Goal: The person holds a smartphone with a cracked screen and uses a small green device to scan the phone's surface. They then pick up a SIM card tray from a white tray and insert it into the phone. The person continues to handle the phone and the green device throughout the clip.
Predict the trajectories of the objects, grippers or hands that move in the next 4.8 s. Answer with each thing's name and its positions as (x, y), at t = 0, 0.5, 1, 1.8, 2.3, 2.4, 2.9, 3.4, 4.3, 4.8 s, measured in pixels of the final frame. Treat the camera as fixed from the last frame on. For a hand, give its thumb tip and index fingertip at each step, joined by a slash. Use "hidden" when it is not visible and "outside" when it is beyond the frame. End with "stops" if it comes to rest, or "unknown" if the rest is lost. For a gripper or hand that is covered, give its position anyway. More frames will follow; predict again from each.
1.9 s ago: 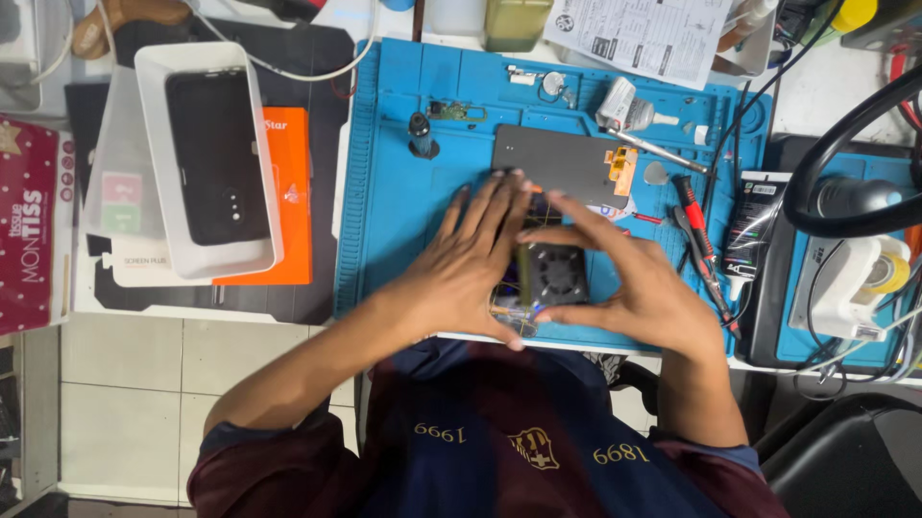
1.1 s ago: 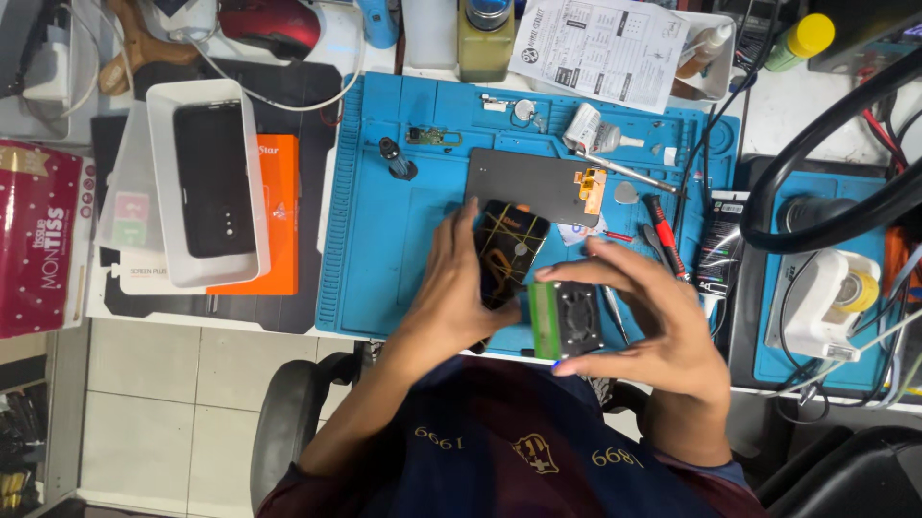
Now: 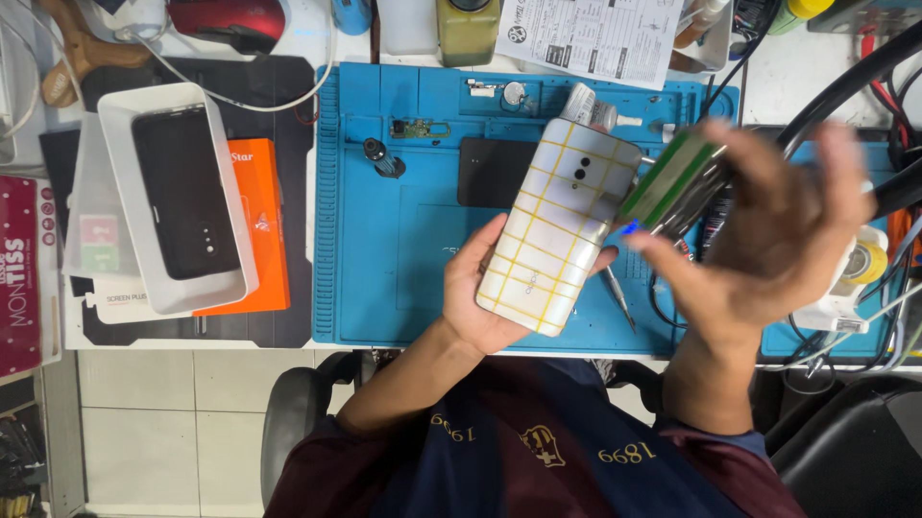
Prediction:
white smartphone wrapped in yellow bands: (559, 227) (551, 227) (513, 203) (531, 223) (559, 262) (560, 262) (570, 266) (569, 260) (503, 252) (451, 263)
small green device with fan: (677, 187) (682, 228) (651, 257) (585, 355) (694, 285) (672, 314) (672, 308) (726, 265) (630, 311) (551, 286)
left hand: (502, 214)/(574, 202) (492, 217)/(570, 202) (455, 215)/(533, 160) (478, 238)/(554, 198) (558, 295)/(555, 193) (560, 298)/(559, 192) (576, 313)/(555, 199) (583, 313)/(544, 188) (517, 277)/(506, 201) (469, 276)/(445, 217)
right hand: (620, 246)/(812, 152) (647, 274)/(875, 156) (623, 314)/(802, 178) (590, 411)/(692, 265) (646, 326)/(874, 259) (648, 365)/(864, 261) (657, 368)/(854, 225) (677, 301)/(902, 223) (624, 375)/(710, 214) (534, 321)/(547, 246)

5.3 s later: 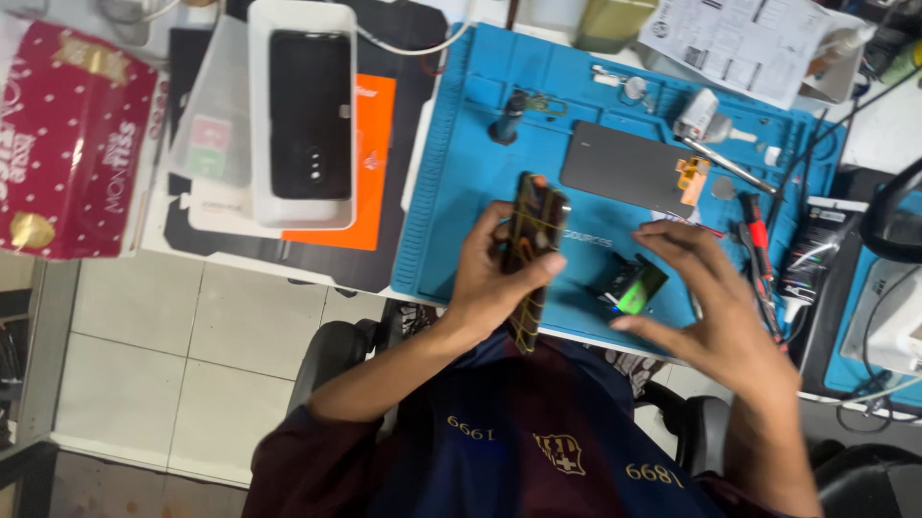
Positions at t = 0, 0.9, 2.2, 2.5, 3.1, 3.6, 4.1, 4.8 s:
white smartphone wrapped in yellow bands: (533, 259) (543, 239) (547, 239) (548, 241) (549, 241) (551, 242) (547, 243) (540, 243)
black phone case: (310, 115) (310, 115) (322, 122) (300, 117) (312, 114) hidden hidden (423, 117)
left hand: (557, 259)/(540, 224) (558, 229)/(552, 205) (557, 238)/(558, 203) (558, 238)/(558, 202) (558, 241)/(558, 200) (560, 241)/(560, 203) (558, 241)/(559, 203) (552, 241)/(553, 206)
right hand: (619, 325)/(636, 248) (375, 89)/(382, 75) (343, 31)/(342, 24) (324, 36)/(311, 4) (355, 35)/(318, 12) unknown

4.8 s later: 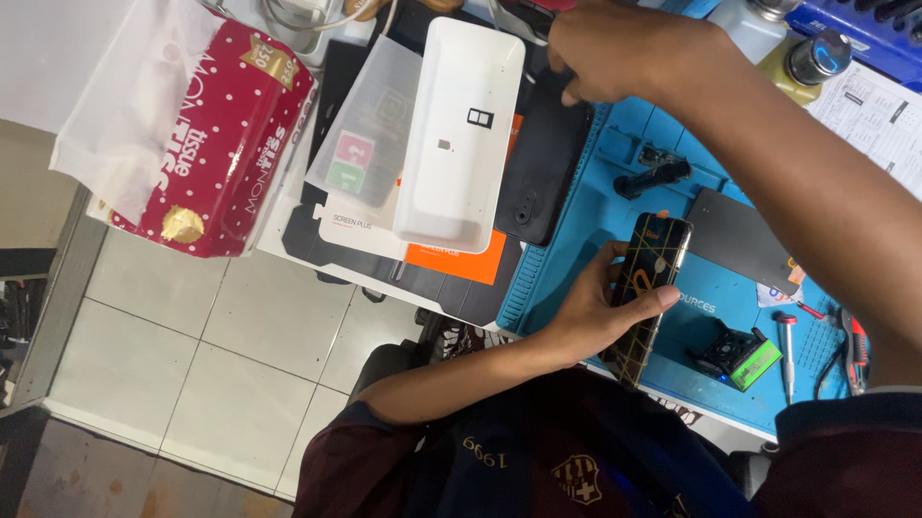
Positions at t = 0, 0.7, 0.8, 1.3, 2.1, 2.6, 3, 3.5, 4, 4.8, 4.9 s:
white smartphone wrapped in yellow bands: (644, 298) (640, 298) (640, 297) (639, 297) (622, 328) (635, 304) (634, 305) (640, 292) (638, 298) stops
black phone case: (545, 158) (535, 178) stops
SIM card tray: (480, 118) (449, 107) (447, 108) (457, 142) (458, 132) (458, 132) (458, 132) (458, 132) (448, 141) (450, 115) (449, 116)
right hand: (573, 89)/(586, 75) (462, 105)/(472, 97) (460, 108)/(466, 99) (448, 127)/(441, 112) outside outside outside (410, 49)/(417, 44) (458, 147)/(471, 136) (474, 119)/(471, 101) (471, 102)/(474, 99)

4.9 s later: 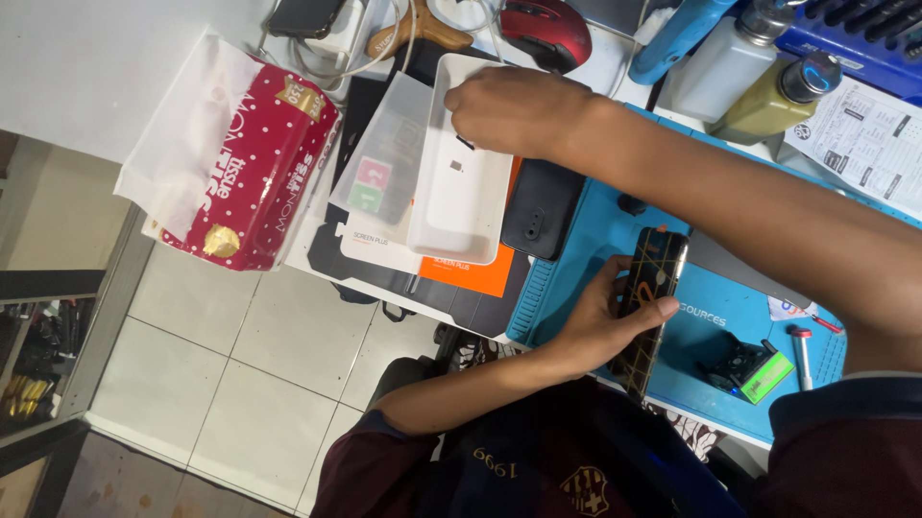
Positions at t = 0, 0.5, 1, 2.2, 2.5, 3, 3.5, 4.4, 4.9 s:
white smartphone wrapped in yellow bands: (645, 311) (638, 306) (640, 309) (629, 304) (624, 313) (768, 369) (809, 398) (738, 344) (737, 348)
SIM card tray: (465, 141) (475, 143) hidden (481, 172) (534, 171) (899, 339) (863, 347) (828, 324) (823, 320)
left hand: (670, 308)/(653, 273) (662, 302)/(647, 273) (658, 303)/(647, 276) (647, 289)/(635, 271) (607, 263)/(655, 273) (766, 295)/(848, 360) (837, 343)/(892, 359) (754, 283)/(804, 321) (765, 288)/(803, 332)
right hand: (485, 127)/(488, 125) (474, 125)/(470, 106) (467, 159)/(467, 154) (493, 175)/(485, 160) (565, 174)/(549, 157) outside (906, 377)/(921, 365) (870, 336)/(873, 322) (865, 332)/(870, 321)

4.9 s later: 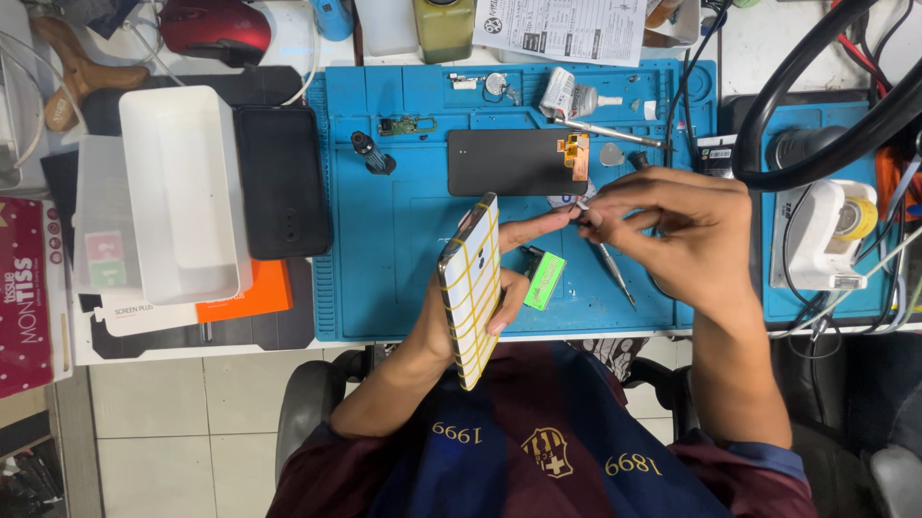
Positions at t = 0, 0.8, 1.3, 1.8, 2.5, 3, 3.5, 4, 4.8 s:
white smartphone wrapped in yellow bands: (471, 289) (477, 290) (471, 296) (470, 306) (466, 295) (453, 283) (459, 299) (462, 299) (480, 272)
SIM card tray: (581, 207) (573, 194) (561, 192) (564, 190) (566, 179) (561, 184) (549, 203) (542, 207) (558, 192)
left hand: (452, 223)/(548, 235) (475, 238)/(540, 223) (461, 249)/(538, 213) (441, 251)/(542, 205) (441, 226)/(517, 196) (418, 224)/(503, 199) (445, 245)/(512, 219) (435, 243)/(502, 212) (457, 213)/(514, 210)
right hand: (598, 209)/(596, 197) (572, 205)/(582, 194) (561, 197)/(575, 173) (564, 204)/(565, 174) (573, 188)/(574, 169) (571, 193)/(571, 167) (542, 213)/(566, 154) (538, 217)/(586, 155) (557, 203)/(569, 168)

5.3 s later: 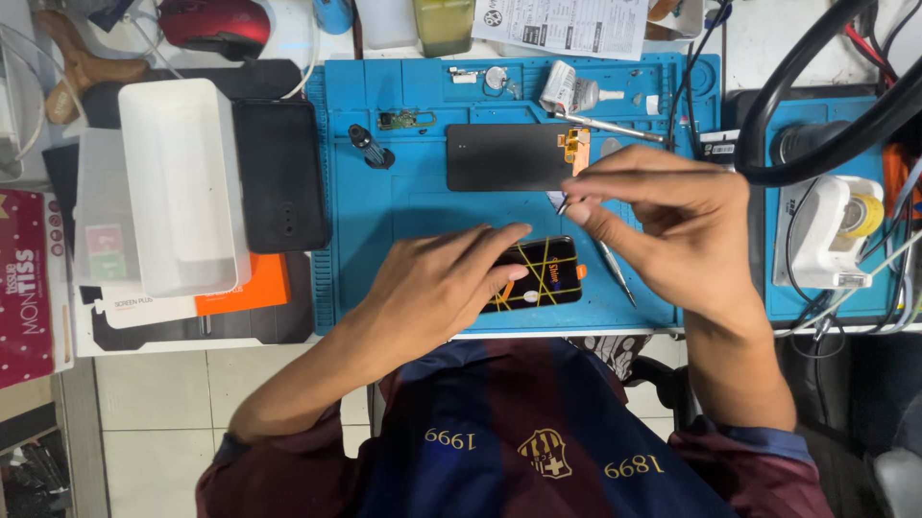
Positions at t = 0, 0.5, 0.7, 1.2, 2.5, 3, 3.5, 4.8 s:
white smartphone wrapped in yellow bands: (497, 276) (472, 272) (469, 270) (491, 234) (525, 215) (516, 228) (500, 240) (467, 237)
SIM card tray: (566, 203) (539, 240) (541, 239) (630, 204) (657, 218) (585, 227) (569, 225) (514, 227)
left hand: (519, 279)/(517, 231) (512, 272)/(506, 245) (512, 270)/(503, 242) (486, 203)/(501, 184) (504, 205)/(529, 167) (520, 235)/(502, 185) (523, 247)/(487, 208) (492, 224)/(472, 213)
right hand: (579, 214)/(577, 184) (548, 249)/(538, 224) (551, 248)/(545, 216) (633, 216)/(650, 187) (664, 210)/(683, 196) (584, 235)/(605, 209) (571, 232)/(589, 208) (515, 240)/(532, 216)

